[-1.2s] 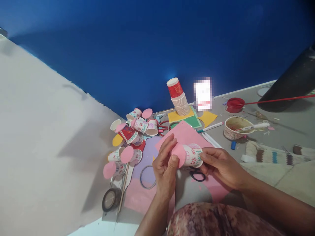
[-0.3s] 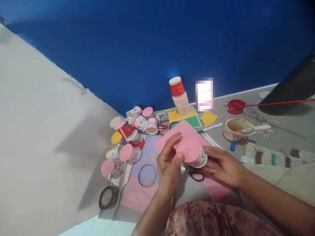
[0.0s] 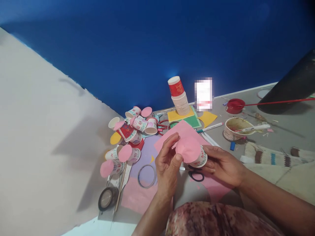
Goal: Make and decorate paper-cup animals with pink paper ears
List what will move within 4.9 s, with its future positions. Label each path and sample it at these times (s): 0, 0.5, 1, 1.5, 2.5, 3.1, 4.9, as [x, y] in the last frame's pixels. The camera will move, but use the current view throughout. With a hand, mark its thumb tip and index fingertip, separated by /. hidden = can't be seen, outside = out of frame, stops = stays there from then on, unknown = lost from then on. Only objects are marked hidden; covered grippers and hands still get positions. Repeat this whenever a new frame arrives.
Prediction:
decorated paper cup with pink top: [192, 152] [192, 152] [193, 151] [192, 154] [192, 154] [194, 153] [149, 140]
left hand: [181, 154]/[178, 137] [186, 158]/[176, 138] [179, 151]/[176, 140] [178, 150]/[177, 157] [181, 156]/[182, 141] [185, 158]/[186, 144] [154, 148]/[135, 138]
right hand: [203, 148]/[203, 156] [202, 148]/[203, 155] [202, 147]/[204, 154] [202, 149]/[205, 159] [202, 148]/[208, 162] [202, 147]/[207, 159] [199, 148]/[200, 158]

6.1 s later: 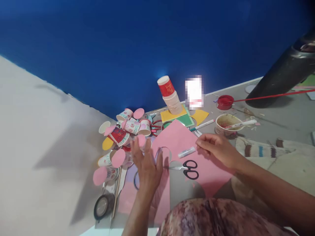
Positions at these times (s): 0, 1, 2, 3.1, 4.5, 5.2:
white and blue glue tube: [187, 152] [230, 143] stops
black-handled scissors: [186, 168] [192, 170] [217, 152] [202, 159] [203, 155] [210, 142]
pink paper sheet with cutouts: [184, 147] [184, 147] [191, 162] [193, 193] [189, 200] [200, 200]
white marker with purple tip: hidden hidden hidden [186, 133] [186, 133] [180, 122]
left hand: [161, 152]/[153, 140] [186, 171]/[191, 169] [187, 168]/[188, 159] [199, 213]/[198, 197] [202, 191]/[195, 163] [184, 135]/[186, 135]
right hand: [195, 142]/[199, 149] [233, 146]/[234, 148] [218, 162]/[211, 157] [205, 162]/[205, 163] [207, 161]/[206, 162] [212, 148]/[210, 148]

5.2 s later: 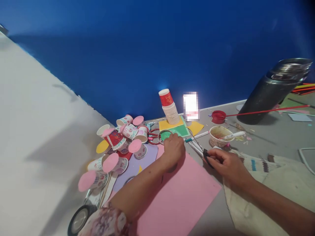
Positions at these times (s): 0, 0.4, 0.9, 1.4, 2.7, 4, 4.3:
black-handled scissors: [204, 151] [202, 152] [205, 153] [205, 162] [210, 160] [213, 157] [213, 157]
thin metal bangle: [165, 136] [165, 136] [165, 136] [165, 136] [192, 163] [193, 168] [193, 163]
white marker with purple tip: [177, 131] [174, 125] [182, 129] stops
left hand: [180, 145]/[182, 145] [176, 127]/[175, 127] [194, 172]/[187, 153] [202, 202]/[190, 166] [187, 174]/[194, 178] [183, 189]/[192, 186] [186, 184]/[191, 178]
right hand: [206, 158]/[204, 158] [205, 159]/[205, 161] [207, 158]/[205, 158] [210, 165]/[213, 169] [212, 163]/[217, 165] [206, 179]/[204, 185] [204, 181]/[207, 188]

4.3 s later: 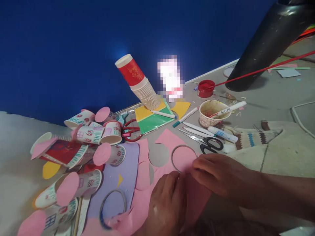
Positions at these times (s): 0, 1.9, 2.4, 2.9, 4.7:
left hand: [179, 187]/[184, 176] [179, 190]/[181, 173] [180, 183]/[183, 175] [189, 188]/[191, 177] [186, 189]/[190, 175]

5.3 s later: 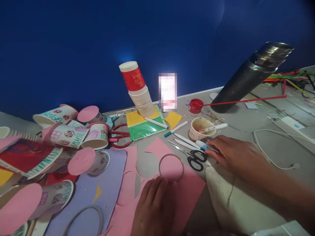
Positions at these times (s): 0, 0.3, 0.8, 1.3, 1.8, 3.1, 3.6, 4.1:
white and blue glue tube: [204, 146] [205, 148] [219, 132] [221, 137] stops
white marker with pink end: [186, 146] [186, 146] [186, 146] [186, 146] [186, 146] [197, 156] [187, 162] [182, 169]
left hand: [170, 198]/[176, 185] [163, 196]/[174, 184] [167, 195]/[174, 184] [163, 197]/[175, 184] [161, 196]/[174, 185] [165, 198]/[173, 188] [171, 200]/[177, 188] [170, 201]/[177, 191]
right hand: [208, 149]/[210, 148] [210, 152]/[209, 149] [226, 136]/[224, 135] [222, 138]/[219, 140] [194, 153]/[194, 156] [199, 168]/[189, 160] [185, 163]/[181, 164] [179, 173]/[174, 172]

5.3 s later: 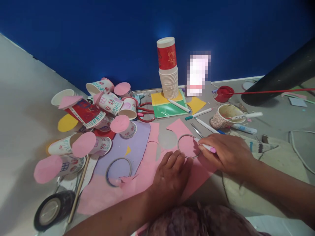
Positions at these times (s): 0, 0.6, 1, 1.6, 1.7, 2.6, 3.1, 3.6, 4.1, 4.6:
black-handled scissors: [200, 134] [200, 134] [200, 134] [200, 134] [200, 134] [200, 134] [206, 144] [216, 143] [233, 138] [210, 124]
pink paper sheet with cutouts: [191, 172] [191, 172] [191, 172] [191, 172] [191, 172] [191, 172] [191, 172] [183, 175] [198, 186] [181, 173]
thin metal bangle: [189, 146] [188, 150] [188, 149] [189, 150] [189, 150] [185, 141] [181, 148] [181, 148] [181, 148] hidden
white marker with pink end: [207, 147] [200, 142] [191, 139] [204, 146] [207, 139] [213, 129] [212, 135] [212, 135] hidden hidden
left hand: [186, 171]/[192, 160] [185, 170]/[192, 161] [185, 170]/[192, 161] [185, 172]/[192, 162] [184, 171]/[192, 162] [167, 147]/[169, 150] [171, 165]/[169, 150] [169, 163]/[168, 162] [169, 171]/[166, 171] [158, 159]/[158, 157]
right hand: [202, 145]/[201, 146] [196, 141]/[198, 148] [187, 137]/[188, 142] [199, 143]/[198, 145] [204, 137]/[203, 141] [226, 143]/[216, 138] [209, 151]/[213, 149] [224, 147]/[215, 145] [247, 144]/[219, 145] [208, 142]/[205, 135]

